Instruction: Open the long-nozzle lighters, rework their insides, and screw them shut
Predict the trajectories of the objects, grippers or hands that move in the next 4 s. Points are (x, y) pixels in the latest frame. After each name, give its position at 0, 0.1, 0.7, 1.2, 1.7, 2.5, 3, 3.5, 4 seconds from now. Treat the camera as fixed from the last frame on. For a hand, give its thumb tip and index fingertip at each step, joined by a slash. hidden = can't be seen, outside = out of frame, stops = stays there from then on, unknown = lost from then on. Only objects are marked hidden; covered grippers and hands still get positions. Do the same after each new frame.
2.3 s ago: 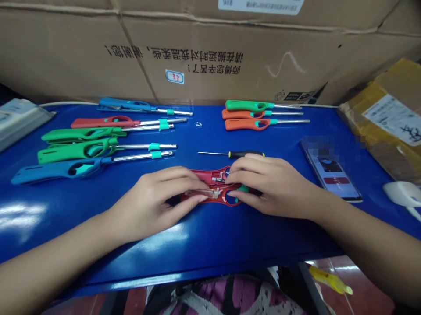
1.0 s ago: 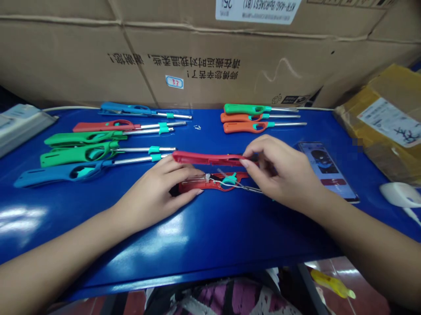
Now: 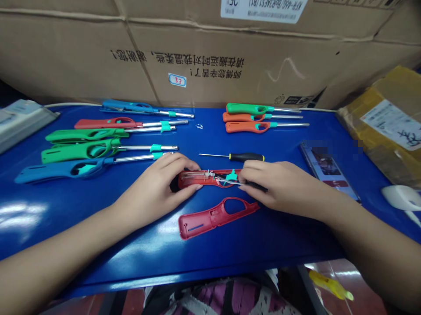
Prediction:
red lighter shell half: (214, 179) (213, 179) (214, 178) (215, 179) (213, 178) (213, 178) (213, 178) (211, 170) (210, 169)
teal plastic trigger: (232, 177) (232, 177) (230, 175) (238, 178) (240, 189) (241, 188) (242, 186) (244, 177) (243, 177)
clear gas tank with valve: (196, 175) (196, 175) (196, 175) (194, 179) (203, 196) (193, 197) (191, 195) (189, 185) (189, 186)
metal nozzle with wires and igniter: (238, 183) (239, 179) (252, 195) stops
left hand: (200, 184)/(199, 173) (200, 184)/(199, 174) (202, 184)/(201, 176) (202, 184)/(202, 179) (208, 198)/(214, 191) (201, 200)/(204, 194) (197, 198)/(200, 190) (194, 189)/(201, 182) (190, 189)/(196, 184)
right hand: (242, 187)/(246, 186) (242, 181)/(246, 185) (237, 179)/(230, 176) (241, 179)/(241, 179) (226, 197)/(222, 193) (241, 184)/(237, 186) (245, 187)/(243, 187) (244, 176)/(239, 173) (239, 178)/(233, 174)

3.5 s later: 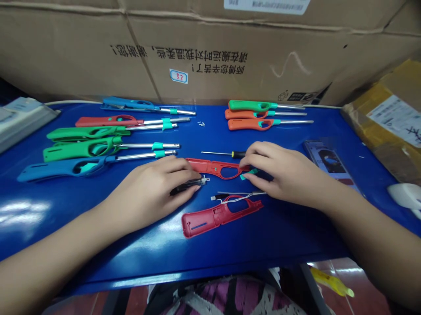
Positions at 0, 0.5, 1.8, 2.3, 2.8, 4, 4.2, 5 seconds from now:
red lighter shell half: (219, 215) (219, 215) (219, 215) (219, 215) (219, 215) (219, 200) (218, 196) (215, 191)
red lighter shell half: (214, 168) (213, 167) (215, 167) (216, 167) (215, 162) (216, 158) stops
clear gas tank with valve: (191, 183) (192, 184) (200, 188) (197, 188) (197, 187) (201, 177) stops
metal nozzle with wires and igniter: (257, 194) (257, 194) (257, 194) (257, 194) (257, 194) (257, 194) (257, 182) (257, 187)
left hand: (197, 187)/(203, 180) (193, 187)/(198, 182) (200, 191)/(207, 191) (199, 190)/(204, 190) (201, 191)/(204, 187) (203, 209)/(202, 197) (204, 205)/(202, 193) (201, 200)/(201, 186)
right hand: (248, 174)/(242, 171) (242, 176)/(235, 172) (244, 173)/(240, 174) (243, 173)/(239, 174) (243, 172)/(239, 173) (260, 177)/(257, 175) (265, 184)/(263, 184) (261, 189)/(262, 188)

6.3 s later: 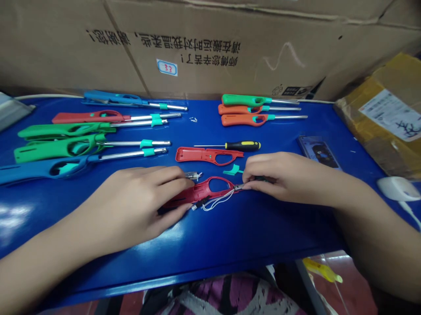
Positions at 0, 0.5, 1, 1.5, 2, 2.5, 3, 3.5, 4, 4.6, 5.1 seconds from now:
teal plastic trigger: (233, 171) (233, 171) (233, 171) (233, 171) (233, 171) (233, 171) (233, 171) (233, 171) (231, 173) (233, 168) (220, 182)
metal nozzle with wires and igniter: (241, 186) (241, 186) (231, 191) (231, 191) (230, 193) (228, 191) (227, 193) (227, 193) (241, 191) (242, 191) (230, 193)
left hand: (191, 201)/(193, 189) (190, 202)/(194, 188) (195, 205)/(196, 201) (194, 199)/(196, 199) (192, 195)/(193, 196) (192, 194)/(192, 196) (193, 197)/(193, 195) (193, 198)/(196, 195) stops
right hand: (247, 185)/(250, 190) (247, 186)/(254, 189) (234, 196)/(230, 195) (235, 193)/(232, 195) (237, 195)/(236, 202) (235, 188)/(228, 189) (229, 196)/(222, 199) (231, 191)/(222, 189) (235, 174)/(231, 175) (230, 160)/(228, 161) (225, 182)/(221, 186)

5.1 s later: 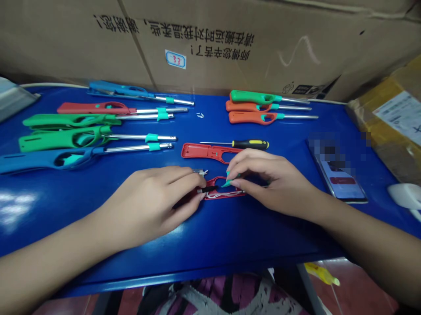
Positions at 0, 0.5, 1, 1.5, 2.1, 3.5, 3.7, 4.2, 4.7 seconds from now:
red lighter shell half: (209, 187) (209, 187) (209, 187) (209, 187) (209, 187) (209, 191) (209, 193) (210, 195) (209, 196)
teal plastic trigger: (229, 180) (235, 180) (231, 177) (239, 169) (247, 172) (224, 185) (223, 187) stops
metal nozzle with wires and igniter: (238, 192) (238, 193) (242, 192) (250, 191) (250, 191) (252, 194) stops
left hand: (200, 195)/(203, 192) (201, 195)/(203, 192) (201, 194)/(204, 192) (199, 195)/(202, 192) (200, 195)/(203, 193) (202, 193)/(201, 190) (204, 192)/(203, 191) (207, 196)/(208, 192) (208, 192)/(207, 190)
right hand: (233, 181)/(229, 184) (235, 185)/(232, 183) (234, 180)/(234, 177) (239, 172)/(237, 166) (238, 175)/(239, 161) (229, 181)/(219, 181) (226, 185)/(221, 184) (222, 187)/(217, 187) (232, 195)/(214, 189)

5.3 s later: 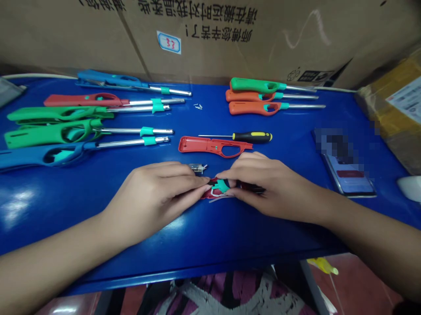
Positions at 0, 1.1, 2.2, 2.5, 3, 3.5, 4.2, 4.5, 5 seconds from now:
left hand: (208, 191)/(209, 189) (205, 191)/(213, 187) (205, 195)/(211, 189) (204, 195)/(210, 190) (205, 194)/(210, 191) (205, 194)/(211, 190) (202, 196)/(212, 188) (201, 198)/(212, 189) (199, 198)/(205, 190)
right hand: (227, 192)/(216, 187) (235, 190)/(235, 197) (234, 192)/(231, 195) (233, 191)/(231, 196) (233, 193)/(230, 196) (232, 194)/(228, 195) (230, 194)/(223, 193) (229, 193)/(228, 184) (229, 189)/(235, 190)

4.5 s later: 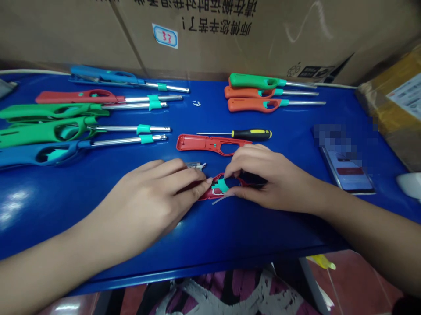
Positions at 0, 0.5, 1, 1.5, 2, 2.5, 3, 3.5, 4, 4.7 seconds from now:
red lighter shell half: (208, 192) (207, 192) (207, 190) (207, 183) (206, 184) (208, 183) (205, 182) (203, 182) (209, 180) (209, 178)
teal plastic trigger: (221, 186) (221, 185) (222, 184) (218, 177) stops
metal nozzle with wires and igniter: (254, 188) (254, 188) (254, 188) (255, 178) (248, 180) (233, 184) (233, 185) (233, 186) (235, 186) (258, 172)
right hand: (228, 192)/(227, 183) (229, 188)/(235, 189) (234, 179)/(240, 182) (252, 182)/(252, 178) (250, 181)/(256, 186) (240, 190)/(234, 188) (240, 188)/(236, 191) (242, 189)/(238, 191) (242, 190)/(238, 192) (250, 173)/(252, 176)

